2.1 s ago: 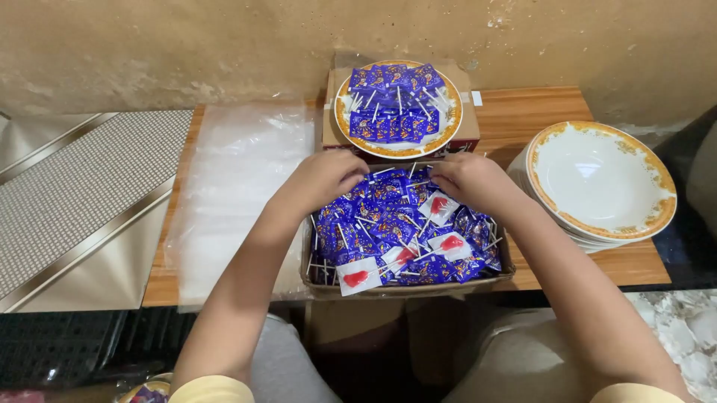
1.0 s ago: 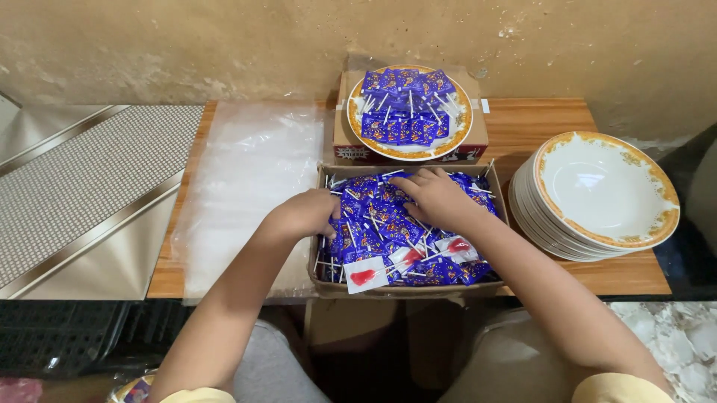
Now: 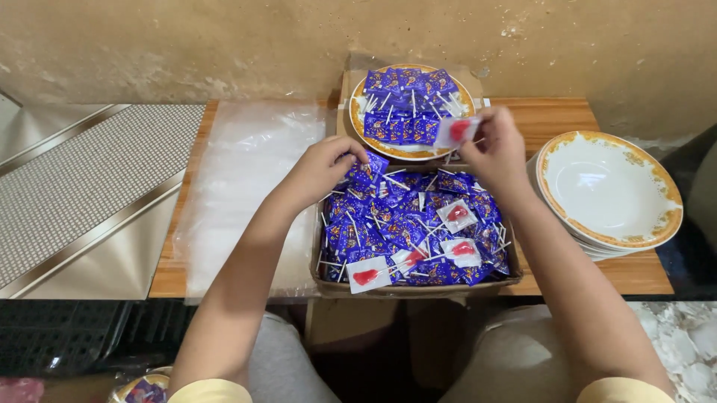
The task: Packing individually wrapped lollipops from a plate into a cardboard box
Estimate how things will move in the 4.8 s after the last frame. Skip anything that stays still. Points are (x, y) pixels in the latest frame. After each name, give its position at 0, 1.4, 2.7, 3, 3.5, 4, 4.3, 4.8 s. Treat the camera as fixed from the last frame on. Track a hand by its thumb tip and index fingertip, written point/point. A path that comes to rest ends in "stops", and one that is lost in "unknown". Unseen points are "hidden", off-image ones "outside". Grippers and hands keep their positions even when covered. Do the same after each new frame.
purple wrapped lollipop: (367, 170) (366, 151) (379, 128) (384, 131) (380, 125) (380, 125) (380, 125) hidden
purple wrapped lollipop: (456, 132) (445, 124) stops
purple wrapped lollipop: hidden hidden hidden hidden hidden hidden (373, 202) (379, 160)
purple wrapped lollipop: hidden hidden hidden hidden hidden hidden (436, 193) (451, 179)
left hand: (351, 157)/(365, 159) (363, 156)/(372, 149) (360, 120)/(366, 120) (369, 128)/(373, 125) (376, 131)/(377, 124) (384, 198)/(386, 196) (378, 209)/(373, 206) (354, 157)/(388, 155)
right hand: (468, 147)/(479, 121) (456, 136)/(456, 128) (463, 141)/(469, 141) (465, 142)/(471, 142) (449, 152)/(452, 151) (435, 208)/(434, 191) (437, 202)/(439, 197) (456, 167)/(455, 160)

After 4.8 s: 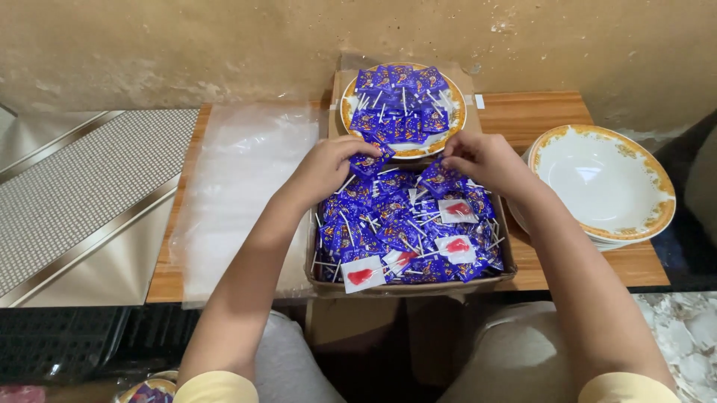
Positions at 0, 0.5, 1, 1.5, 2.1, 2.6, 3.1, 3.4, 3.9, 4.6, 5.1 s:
purple wrapped lollipop: (370, 160) (339, 125) (340, 121) (331, 118) (349, 126) (385, 130) (400, 127) (403, 127) (406, 128) (401, 129) hidden
purple wrapped lollipop: (443, 177) (467, 117) (437, 122) (422, 127) (418, 130) (428, 124) (428, 124) (428, 124) (428, 124) (428, 124) hidden
left hand: (345, 157)/(378, 154) (332, 128)/(338, 120) (342, 124)/(341, 114) (333, 124)/(333, 111) (341, 127)/(344, 111) (380, 125)/(386, 123) (396, 121)/(406, 117) (398, 122)/(408, 117) (403, 138)/(412, 133) (399, 172)/(407, 166) (386, 195)/(387, 182)
right hand: (447, 165)/(446, 158) (471, 128)/(471, 109) (439, 124)/(438, 115) (429, 121)/(427, 116) (427, 135)/(429, 131) (437, 135)/(443, 133) (455, 140)/(459, 140) (459, 141)/(464, 141) (462, 146)/(464, 144) (454, 210)/(448, 200) (455, 216)/(451, 198)

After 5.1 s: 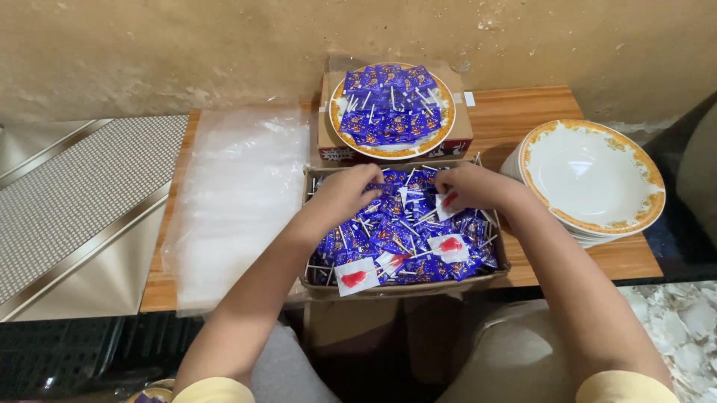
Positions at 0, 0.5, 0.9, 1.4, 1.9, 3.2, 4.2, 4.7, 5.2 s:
purple wrapped lollipop: (375, 188) (331, 131) (328, 135) (306, 130) (312, 137) (376, 132) (378, 130) (381, 131) hidden
red lollipop in clear and purple wrapper: (448, 204) (449, 127) (423, 109) (383, 130) (379, 133) (413, 131) (413, 131) (412, 132) hidden
left hand: (378, 198)/(379, 184) (333, 145)/(335, 128) (319, 141)/(330, 129) (299, 138)/(310, 128) (307, 141)/(315, 132) (369, 131)/(373, 131) (370, 127)/(370, 128) (373, 126)/(373, 131) (373, 145)/(379, 141)
right hand: (448, 216)/(444, 199) (455, 135)/(452, 113) (428, 111)/(425, 100) (390, 121)/(384, 120) (384, 135)/(382, 127) (420, 131)/(423, 131) (417, 138)/(420, 136) (415, 141)/(418, 140) (419, 149)/(421, 142)

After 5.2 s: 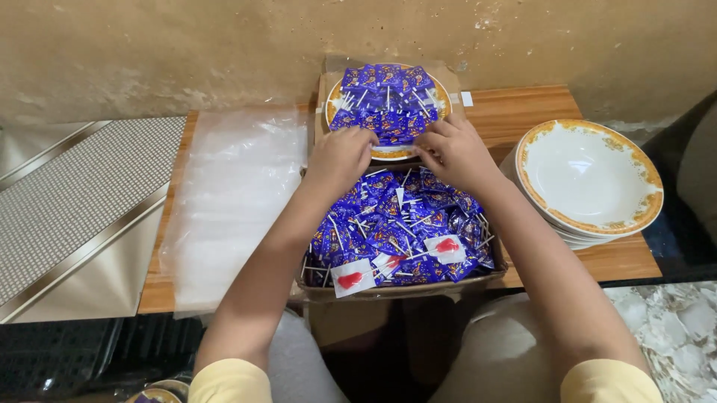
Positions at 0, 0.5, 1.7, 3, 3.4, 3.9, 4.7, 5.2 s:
purple wrapped lollipop: hidden hidden (357, 182) (343, 195) (344, 190) (318, 135) (358, 137) (360, 136)
purple wrapped lollipop: hidden hidden (412, 186) (424, 124) (403, 135) (399, 138) (395, 137) (390, 137)
left hand: (369, 146)/(375, 143) (340, 219)/(344, 213) (337, 181)/(356, 164) (339, 209)/(345, 186) (335, 202)/(343, 178) (321, 138)/(320, 126) (346, 136)/(353, 123) (352, 148)/(357, 128)
right hand: (415, 150)/(417, 143) (394, 228)/(396, 217) (416, 195)/(417, 189) (433, 120)/(425, 115) (409, 133)/(407, 131) (396, 141)/(401, 131) (395, 142)/(399, 130) (394, 147)/(396, 135)

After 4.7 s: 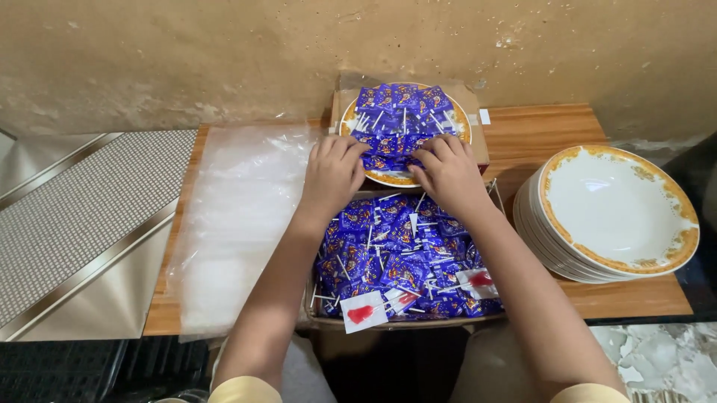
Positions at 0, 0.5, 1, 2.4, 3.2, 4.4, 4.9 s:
purple wrapped lollipop: hidden hidden hidden (346, 153) (352, 158) (361, 150) (361, 150)
purple wrapped lollipop: hidden hidden hidden (390, 177) (398, 169) (410, 162) (404, 162)
left hand: (360, 161)/(368, 148) (366, 174)/(372, 154) (357, 231)/(359, 203) (343, 158)/(348, 149) (346, 161)/(351, 153) (338, 152)/(325, 120) (335, 154)/(329, 124)
right hand: (411, 167)/(416, 154) (410, 172)/(412, 160) (404, 240)/(407, 221) (408, 187)/(402, 183) (395, 190)/(399, 175) (420, 145)/(419, 142) (414, 145)/(410, 145)

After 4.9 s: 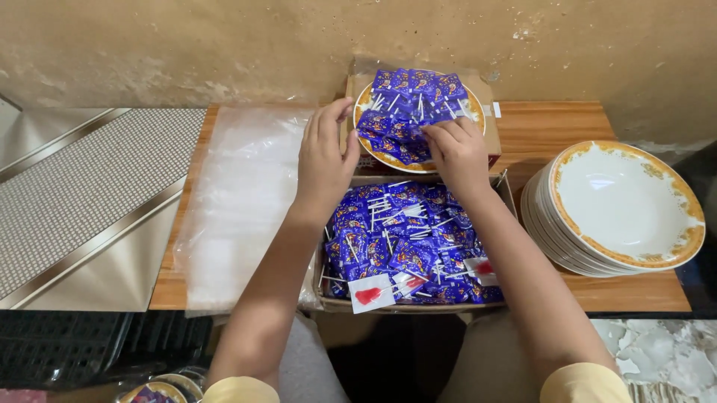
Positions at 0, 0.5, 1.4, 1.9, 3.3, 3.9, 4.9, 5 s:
purple wrapped lollipop: hidden hidden hidden (366, 192) (366, 153) (378, 141) stops
purple wrapped lollipop: hidden hidden hidden (430, 190) (465, 128) (446, 134) stops
left hand: (352, 132)/(350, 101) (352, 132)/(353, 106) (354, 221)/(358, 209) (363, 198)/(364, 188) (359, 163)/(375, 144) (371, 147)/(378, 139) (368, 130)/(378, 126) (370, 131)/(380, 125)
right hand: (428, 130)/(425, 130) (421, 136)/(420, 135) (421, 209)/(404, 193) (443, 192)/(441, 185) (467, 138)/(468, 135) (445, 146)/(445, 135) stops

